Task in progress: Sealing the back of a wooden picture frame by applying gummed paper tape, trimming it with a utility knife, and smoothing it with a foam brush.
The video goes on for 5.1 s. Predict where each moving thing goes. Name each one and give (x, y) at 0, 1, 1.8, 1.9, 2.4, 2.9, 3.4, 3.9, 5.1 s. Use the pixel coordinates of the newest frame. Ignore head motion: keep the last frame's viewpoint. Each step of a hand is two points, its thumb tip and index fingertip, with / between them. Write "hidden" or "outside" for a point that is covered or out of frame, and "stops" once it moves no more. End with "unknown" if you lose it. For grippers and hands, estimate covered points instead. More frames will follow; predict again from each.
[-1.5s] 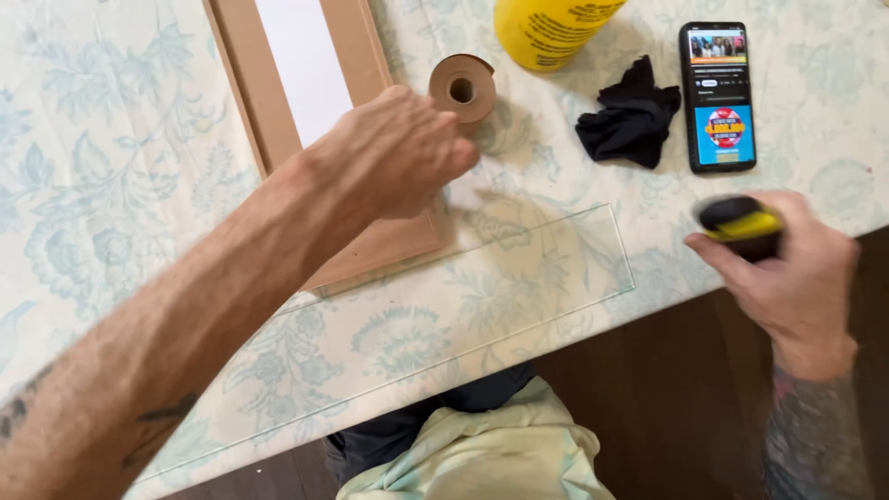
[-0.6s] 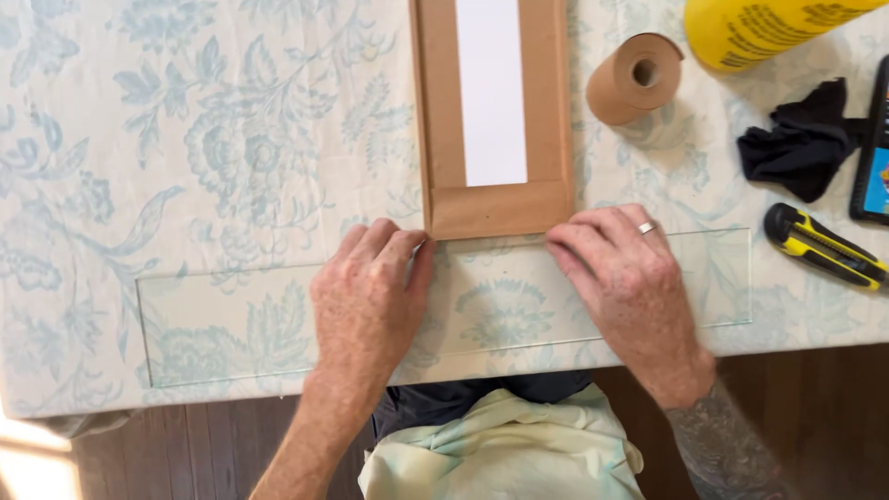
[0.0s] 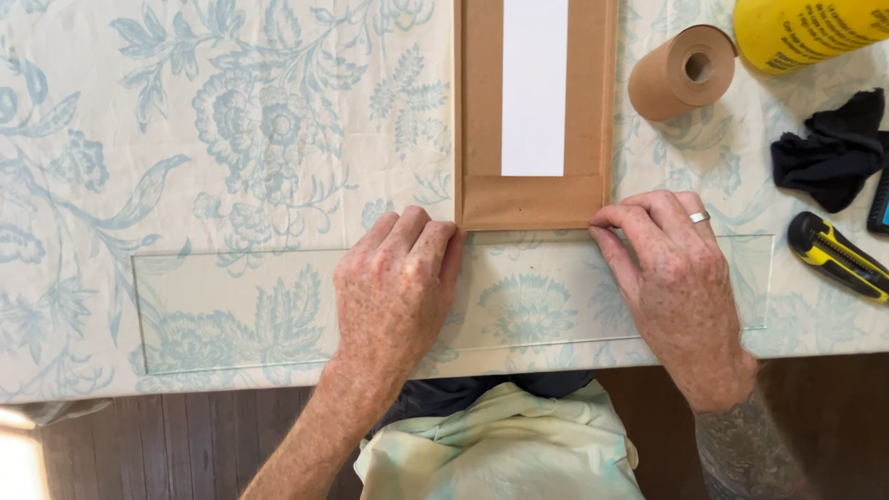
black cloth: (831, 153) (831, 153) (831, 153) (831, 153) (831, 153) (831, 153) (831, 153) (831, 153) (792, 138)
left hand: (450, 226)/(439, 247) (451, 220)/(436, 255) (445, 227)/(458, 235) (444, 227)/(458, 236) (443, 228)/(461, 221) (449, 235)/(468, 214) (449, 240)/(460, 237) (449, 232)/(460, 230) (553, 303)/(547, 267)
right hand: (594, 230)/(600, 220) (503, 234)/(502, 217) (597, 232)/(605, 219) (586, 233)/(593, 219) (491, 245)/(491, 223) (498, 244)/(503, 228) (591, 237)/(605, 222) (592, 234)/(606, 221) (823, 105)/(806, 82)

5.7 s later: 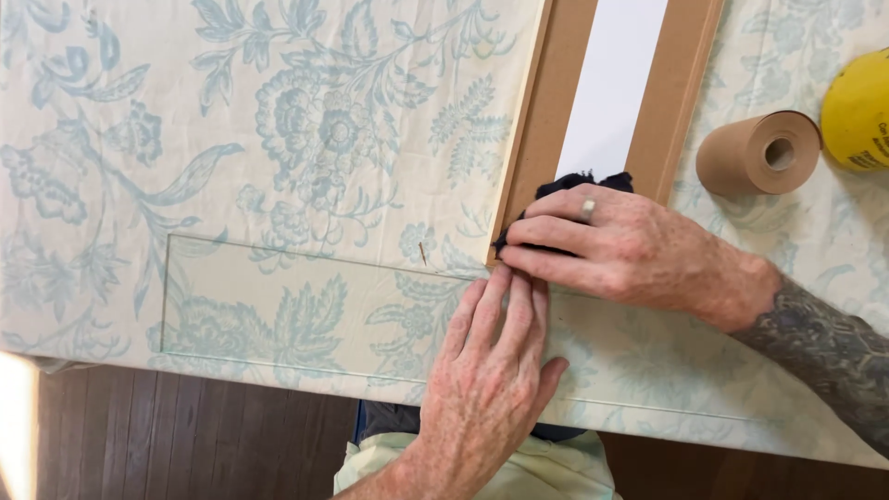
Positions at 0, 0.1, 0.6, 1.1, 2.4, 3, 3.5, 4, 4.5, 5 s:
black cloth: (569, 201) (568, 198) (517, 223) (499, 219) (545, 217) (631, 204) (632, 192) (637, 181) (665, 144) (648, 253)
left hand: (561, 357)/(535, 275) (561, 356)/(536, 275) (563, 359)/(531, 274) (568, 365)/(530, 273) (499, 276)/(503, 273) (504, 278)/(506, 278) (594, 324)/(594, 288) (590, 323)/(595, 288) stops
right hand: (536, 257)/(510, 245) (527, 253)/(506, 243) (513, 242)/(493, 235) (505, 246)/(489, 241) (522, 242)/(518, 252) (657, 269)/(632, 274) (632, 260)/(621, 267) (649, 267)/(610, 268) (664, 222)/(620, 226) (657, 282)/(637, 281)

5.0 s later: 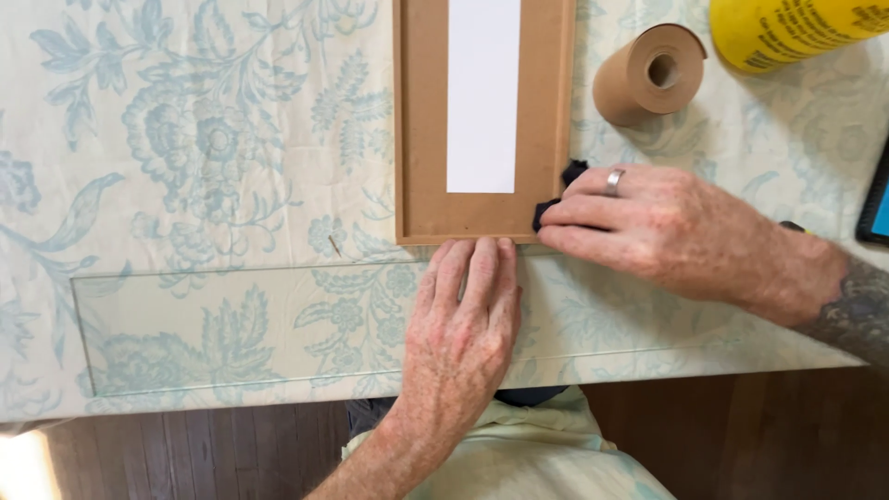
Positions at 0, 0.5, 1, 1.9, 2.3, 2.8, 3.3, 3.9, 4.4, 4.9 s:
black cloth: (561, 194) (570, 226) (545, 179) (563, 211) (553, 221) (565, 219) (537, 261) (475, 268) (440, 224) (416, 203)
left hand: (505, 277)/(502, 240) (501, 273)/(502, 240) (494, 279)/(500, 242) (495, 274)/(499, 245) (499, 277)/(499, 248) (509, 293)/(498, 247) (380, 248)/(386, 201) (362, 240)/(376, 208) (421, 306)/(408, 253) (415, 298)/(420, 250)
right hand: (572, 222)/(551, 225) (557, 215)/(537, 211) (536, 216)/(522, 207) (584, 199)/(545, 204) (597, 207)/(547, 211) (584, 227)/(547, 222) (534, 252)/(519, 241) (465, 263)/(455, 244) (437, 225)/(410, 209) (418, 213)/(390, 211)

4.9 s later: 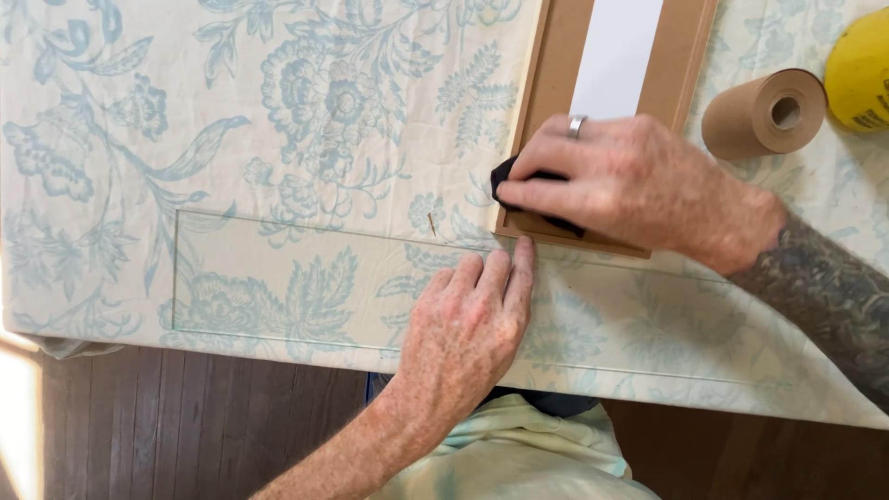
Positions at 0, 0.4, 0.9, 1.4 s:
black cloth: (531, 192) (545, 160) (585, 140) (612, 99)
right hand: (528, 201)/(504, 194) (543, 155)/(517, 158) (544, 216)/(518, 207) (580, 162)/(557, 156)

